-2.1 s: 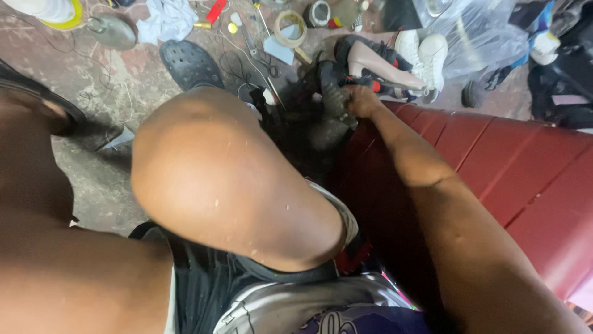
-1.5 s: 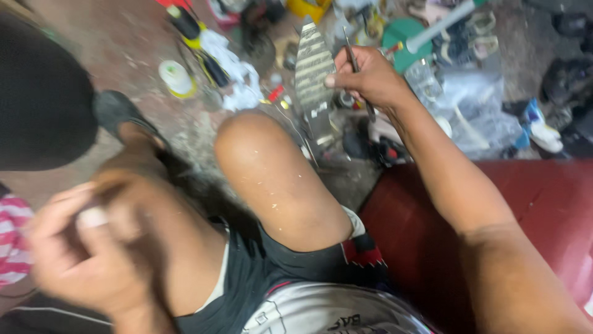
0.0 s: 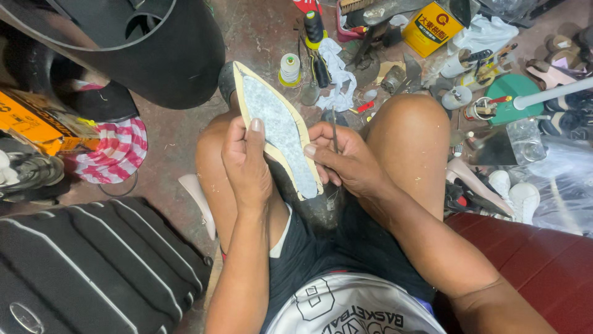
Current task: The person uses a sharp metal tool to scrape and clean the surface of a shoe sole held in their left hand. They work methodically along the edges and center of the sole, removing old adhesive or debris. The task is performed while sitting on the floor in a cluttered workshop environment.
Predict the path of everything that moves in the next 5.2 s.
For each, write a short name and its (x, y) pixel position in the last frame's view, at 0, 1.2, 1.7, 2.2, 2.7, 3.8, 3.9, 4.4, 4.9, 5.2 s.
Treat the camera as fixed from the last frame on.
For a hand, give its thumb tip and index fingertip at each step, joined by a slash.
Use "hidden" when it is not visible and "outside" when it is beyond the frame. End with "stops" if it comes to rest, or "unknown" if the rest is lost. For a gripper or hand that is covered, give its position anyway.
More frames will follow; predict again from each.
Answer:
pointed shoe sole with cream edging: (277, 128) (282, 131) (317, 143) (319, 142) (321, 142) (323, 122) (325, 122) (325, 119) stops
thin metal scraping tool: (335, 141) hidden (369, 142) (352, 138) (353, 141) (356, 133) (353, 128) (353, 145) (356, 129) (357, 129)
left hand: (256, 123)/(265, 120) (278, 124)/(278, 101) (321, 137)/(313, 130) (323, 135)/(316, 125) (324, 133)/(315, 127) (328, 120)/(315, 117) stops
right hand: (308, 148)/(303, 147) (352, 135)/(335, 143) (379, 147)/(392, 143) (368, 148)/(376, 148) (364, 148)/(376, 150) (367, 141)/(377, 137) (365, 140)/(375, 136) (362, 150)/(374, 149) (366, 145)/(378, 143) (365, 145)/(377, 144)

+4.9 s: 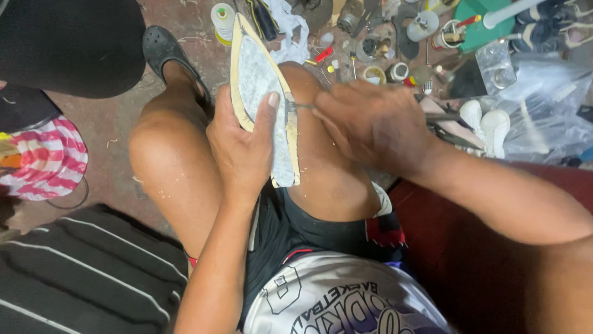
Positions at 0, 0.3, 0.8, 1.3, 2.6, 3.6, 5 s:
pointed shoe sole with cream edging: (266, 96) (267, 96) (268, 100) (265, 93) (268, 77) stops
thin metal scraping tool: (306, 106) (306, 107) (307, 114) (310, 119) (308, 109) (314, 96) (310, 119)
left hand: (273, 98)/(256, 96) (272, 99)/(257, 99) (273, 98)/(254, 99) (270, 95)/(253, 97) (279, 78)/(254, 74) stops

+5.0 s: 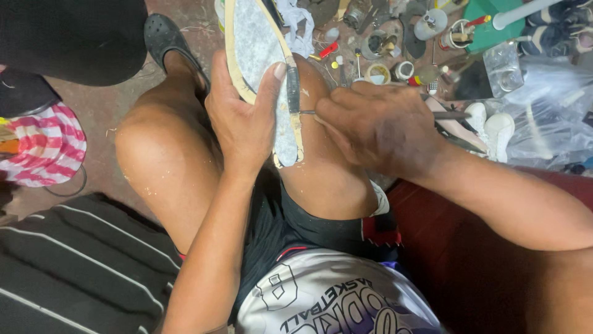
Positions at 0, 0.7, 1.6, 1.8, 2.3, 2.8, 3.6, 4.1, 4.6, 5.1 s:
pointed shoe sole with cream edging: (267, 67) (268, 71) (260, 68) (259, 65) (265, 70) (266, 69) (265, 63) (257, 56) (280, 60) (280, 59)
thin metal scraping tool: (309, 112) (309, 114) (308, 122) (307, 124) (310, 107) (308, 129) (309, 132) (319, 98) (313, 104) (313, 103)
left hand: (278, 68)/(252, 59) (278, 68)/(254, 53) (268, 64)/(245, 53) (271, 63)/(246, 53) (274, 64)/(250, 52) (276, 62)/(251, 48) (276, 59)/(253, 46) (277, 71)/(227, 25) (289, 64)/(255, 15) (288, 63)/(254, 19)
right hand: (323, 118)/(337, 115) (324, 125)/(338, 122) (322, 128)/(340, 127) (318, 125)/(336, 122) (322, 122)/(339, 121) (322, 130)/(335, 124) (327, 133)/(339, 129) (328, 111)/(347, 109) (322, 111)/(342, 108) (319, 119)/(342, 118)

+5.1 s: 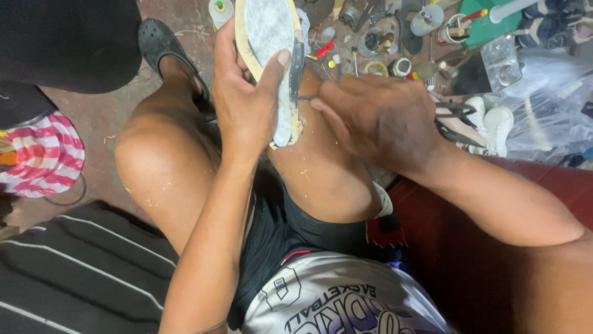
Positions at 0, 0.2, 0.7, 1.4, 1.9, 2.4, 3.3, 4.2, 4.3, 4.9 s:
pointed shoe sole with cream edging: (273, 54) (273, 51) (273, 51) (274, 49) (271, 44) (272, 47) (273, 43) (276, 44) (273, 45) (272, 39)
thin metal scraping tool: (308, 98) (305, 112) (306, 109) (308, 103) (305, 111) (308, 107) (308, 117) (310, 110) (309, 109) (306, 116)
left hand: (282, 58)/(245, 13) (283, 55)/(249, 12) (283, 52)/(247, 12) (281, 51)/(246, 6) (282, 48)/(246, 5) (281, 47)/(247, 9) (281, 47)/(248, 5) (287, 65)/(247, 7) (293, 79)/(248, 13) (287, 63)/(250, 12)

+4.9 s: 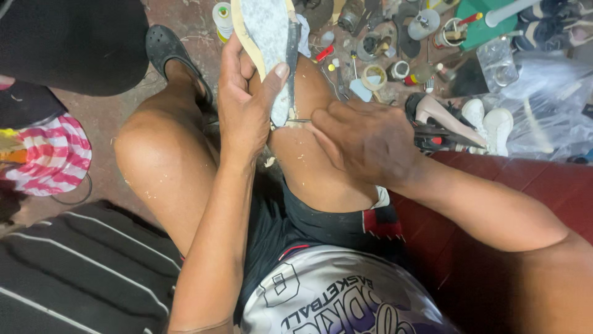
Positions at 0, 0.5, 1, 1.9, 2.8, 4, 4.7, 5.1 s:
pointed shoe sole with cream edging: (270, 48) (271, 51) (255, 54) (271, 160) (272, 162) (268, 148) (269, 142) (270, 140)
thin metal scraping tool: (302, 121) (305, 108) (317, 121) (302, 101) (299, 123) (297, 112) (300, 124) (299, 132)
left hand: (284, 71)/(249, 24) (283, 70)/(247, 22) (269, 102)/(241, 55) (269, 126)/(247, 120) (268, 128)/(254, 95) (267, 106)/(257, 79) (264, 105)/(252, 77) (263, 104)/(249, 75)
right hand: (311, 126)/(331, 123) (313, 124)/(332, 122) (328, 126)/(342, 124) (299, 114)/(308, 101) (315, 133)/(326, 127) (312, 124)/(323, 117) (312, 129)/(325, 122) (311, 140)/(325, 134)

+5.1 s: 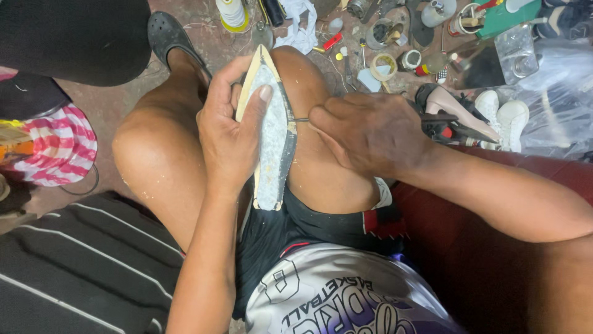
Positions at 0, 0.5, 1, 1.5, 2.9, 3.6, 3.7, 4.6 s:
pointed shoe sole with cream edging: (272, 128) (271, 129) (275, 128) (276, 126) (274, 163) stops
thin metal scraping tool: (302, 120) (301, 111) (307, 94) (308, 124) (307, 95) (310, 103) (311, 106) (311, 121)
left hand: (265, 90)/(251, 60) (264, 88)/(249, 57) (271, 92)/(258, 60) (272, 91)/(258, 61) (281, 120)/(276, 100) stops
right hand: (315, 129)/(329, 122) (317, 126)/(330, 120) (319, 104)/(339, 99) (327, 136)/(334, 129) (318, 107)/(336, 105) (321, 112)/(337, 112) (322, 117)/(337, 116) (326, 132)/(338, 127)

